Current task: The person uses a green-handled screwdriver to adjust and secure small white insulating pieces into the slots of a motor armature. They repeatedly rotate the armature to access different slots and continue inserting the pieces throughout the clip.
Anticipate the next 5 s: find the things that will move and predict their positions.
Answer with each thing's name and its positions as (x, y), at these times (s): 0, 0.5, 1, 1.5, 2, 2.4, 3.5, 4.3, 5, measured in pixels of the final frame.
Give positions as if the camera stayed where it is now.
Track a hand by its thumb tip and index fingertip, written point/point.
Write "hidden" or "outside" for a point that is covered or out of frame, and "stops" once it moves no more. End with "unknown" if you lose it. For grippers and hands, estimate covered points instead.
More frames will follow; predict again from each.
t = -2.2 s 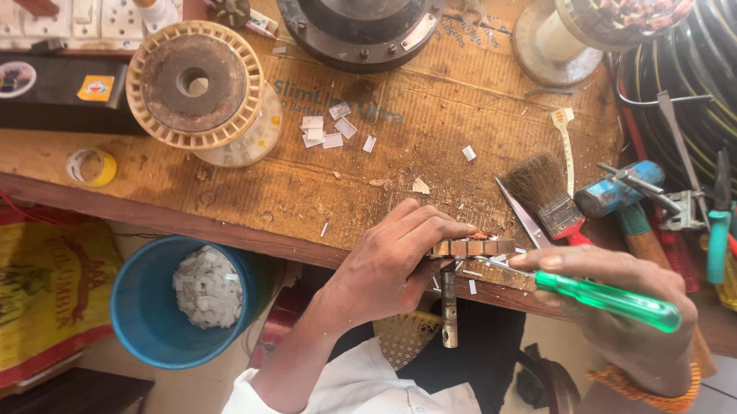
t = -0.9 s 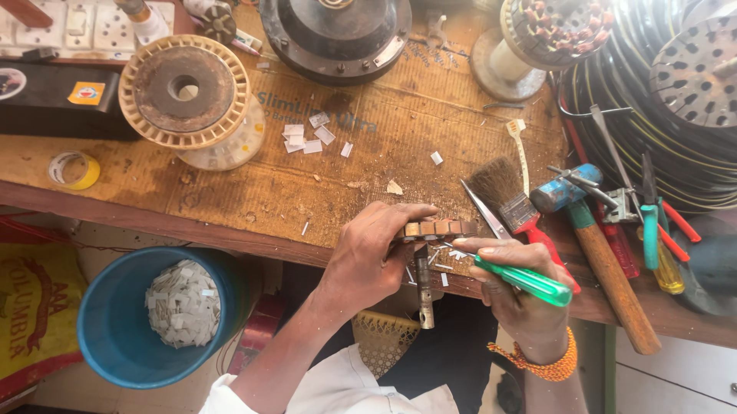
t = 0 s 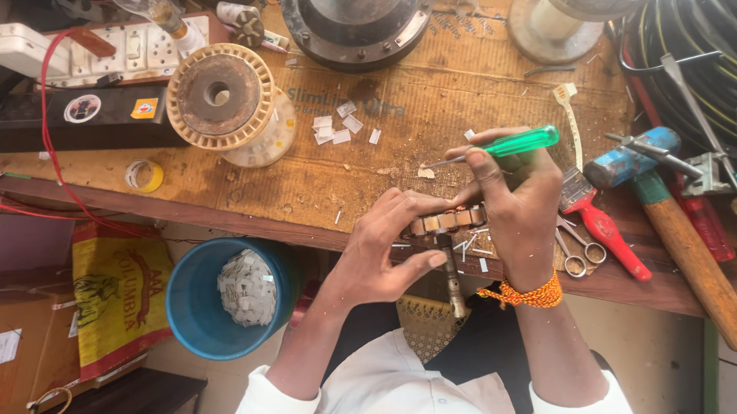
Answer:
round motor armature with copper windings and metal shaft: (439, 225) (443, 234) (456, 229) (456, 223) (447, 216) (444, 215) (440, 212) (441, 286) (446, 288)
green-handled screwdriver: (493, 149) (471, 162) (499, 160) (592, 232) (527, 259) (511, 263) hidden (569, 409) outside
left hand: (441, 257)/(443, 208) (435, 248)/(432, 219) (448, 248)/(445, 219) (442, 239)/(450, 203) (427, 235)/(442, 199) (421, 236)/(439, 198) (432, 225)/(436, 197) (449, 313)/(469, 299) (466, 328)/(478, 307)
right hand: (473, 149)/(479, 139) (447, 153)/(462, 142) (478, 156)/(482, 151) (596, 240)/(573, 232) (520, 258)/(526, 251) (512, 256)/(511, 253) (530, 356)/(516, 335) outside/(561, 388) outside/(524, 401)

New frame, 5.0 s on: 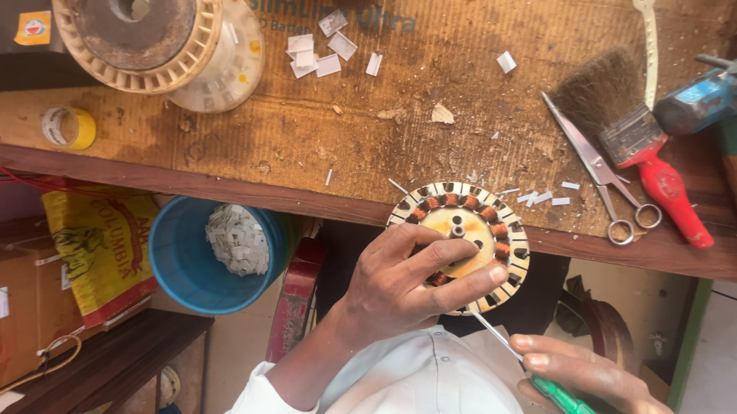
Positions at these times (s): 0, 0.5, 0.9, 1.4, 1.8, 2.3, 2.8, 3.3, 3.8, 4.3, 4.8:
round motor armature with copper windings and metal shaft: (457, 247) (457, 248) (457, 244) (457, 239) (456, 236) (449, 236) (453, 231) (444, 200) (437, 163) (429, 139) (414, 123)
green-handled screwdriver: (539, 380) (514, 372) (529, 371) (583, 318) (590, 309) (648, 321) (661, 318) (656, 297) (688, 291) (675, 286) (638, 258)
left hand: (480, 294)/(501, 279) (478, 282)/(502, 277) (481, 284)/(503, 276) (471, 265)/(494, 247) (471, 263)/(489, 251) (464, 266)/(443, 235) (463, 260)/(439, 208) (446, 219)/(458, 142) (445, 178)/(416, 137) (432, 158)/(413, 114) (410, 133)/(392, 101)
right hand: (540, 401)/(538, 362) (516, 393)/(527, 369) (518, 387)/(504, 344) (535, 312)/(552, 296) (538, 302)/(559, 283) (665, 337)/(653, 308) (695, 299)/(680, 275) (674, 314)/(645, 281) (716, 322)/(685, 286) (693, 301)/(667, 274) (668, 260)/(650, 240)

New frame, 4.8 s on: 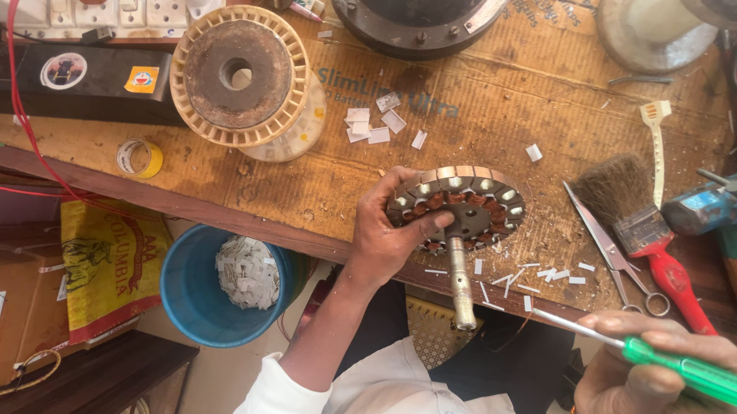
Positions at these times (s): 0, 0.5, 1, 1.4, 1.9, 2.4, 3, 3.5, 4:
round motor armature with copper windings and metal shaft: (454, 210) (462, 212) (467, 213) (471, 218) (483, 252) (494, 229) (502, 225) (492, 220) (482, 212)
green-handled screwdriver: (646, 354) (594, 336) (550, 329) (605, 347) (577, 282) (569, 246) (579, 244) (566, 220) (568, 216)
left hand: (451, 219)/(435, 189) (458, 226)/(442, 192) (466, 229)/(450, 195) (472, 236)/(458, 199) (489, 266)/(490, 224) (496, 228)/(500, 182) (504, 217)/(512, 178) (493, 204)/(492, 161) (483, 197)/(486, 156)
right hand: (673, 361)/(654, 339) (573, 324)/(608, 322) (529, 326)/(564, 323) (591, 336)/(616, 335) (542, 267)/(548, 236) (532, 223)/(544, 202) (548, 221)/(551, 196) (536, 199)/(535, 186) (543, 198)/(538, 181)

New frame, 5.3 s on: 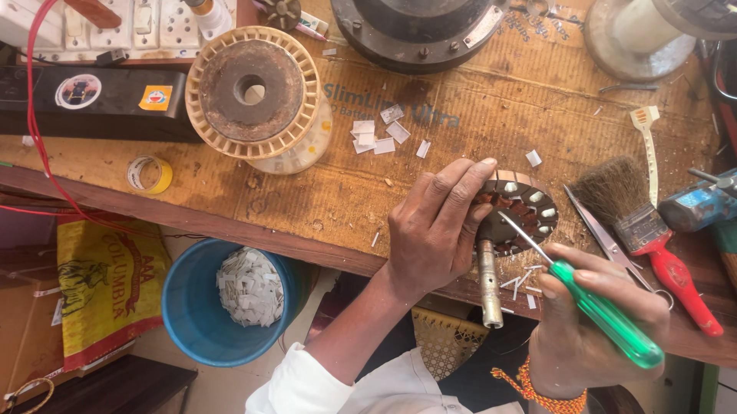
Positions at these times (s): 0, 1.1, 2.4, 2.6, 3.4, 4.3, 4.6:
round motor armature with copper windings and metal shaft: (495, 214) (490, 208) (503, 216) (501, 217) (525, 221) (519, 225) (510, 224)
green-handled screwdriver: (576, 287) (537, 264) (578, 328) (686, 356) (611, 333) (581, 312) (567, 303)
left hand: (489, 200)/(487, 160) (487, 196)/(481, 155) (494, 204)/(496, 165) (494, 205)/(493, 166) (511, 213)/(504, 174) (511, 225)/(508, 190) (503, 224)/(508, 192)
right hand: (546, 269)/(588, 276) (508, 250)/(533, 244) (551, 327)/(572, 313) (643, 328)/(698, 337) (572, 328)/(633, 320) (544, 294)/(583, 291) (532, 290)/(563, 282)

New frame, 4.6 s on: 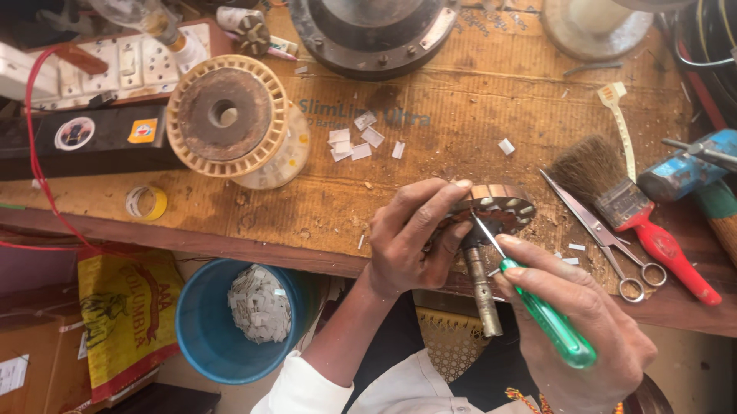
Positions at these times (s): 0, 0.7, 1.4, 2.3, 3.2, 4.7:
round motor armature with copper windings and metal shaft: (471, 215) (469, 215) (485, 219) (488, 217) (490, 217) (491, 208)
green-handled screwdriver: (525, 285) (552, 234) (619, 299) (507, 293) (485, 297) (475, 271)
left hand: (467, 217)/(463, 185) (465, 219)/(458, 184) (469, 220)/(457, 186) (472, 215)/(463, 180) (470, 220)/(462, 183) (475, 203)/(466, 163)
right hand: (494, 277)/(517, 264) (526, 244)/(527, 210) (577, 292)/(597, 276) (488, 288)/(499, 274) (474, 307)/(485, 291) (452, 278)/(466, 270)

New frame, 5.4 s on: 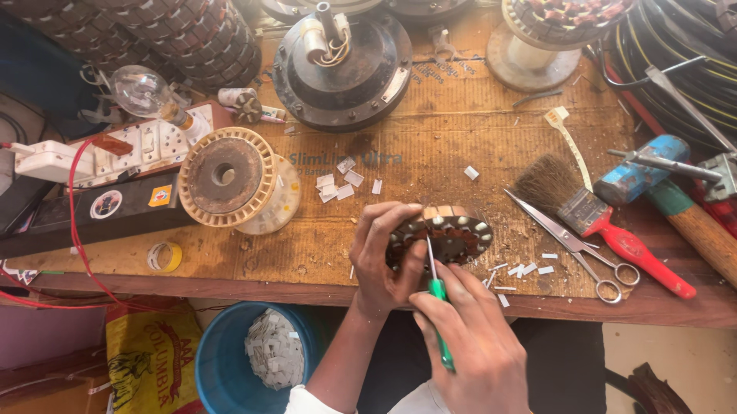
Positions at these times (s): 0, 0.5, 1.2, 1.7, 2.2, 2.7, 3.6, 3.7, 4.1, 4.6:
round motor armature with copper windings and metal shaft: (439, 238) (453, 265) (392, 259) stops
green-handled screwdriver: (438, 301) (563, 271) (425, 306) (500, 321) (463, 326) (474, 316) (430, 295) (429, 294) (423, 291) (424, 281)
left hand: (424, 237)/(412, 205) (442, 281)/(440, 254) (416, 296)/(380, 211) (389, 268)/(371, 224) (391, 263)/(366, 236) (389, 266)/(367, 251) stops
right hand: (422, 321)/(423, 301) (528, 289)/(538, 263) (414, 330)/(406, 311) (474, 372)/(482, 331) (470, 363)/(473, 312) (495, 348)/(492, 335) (426, 301)/(425, 273) (422, 302)/(420, 275) (416, 298)/(415, 272) (426, 283)/(420, 253)

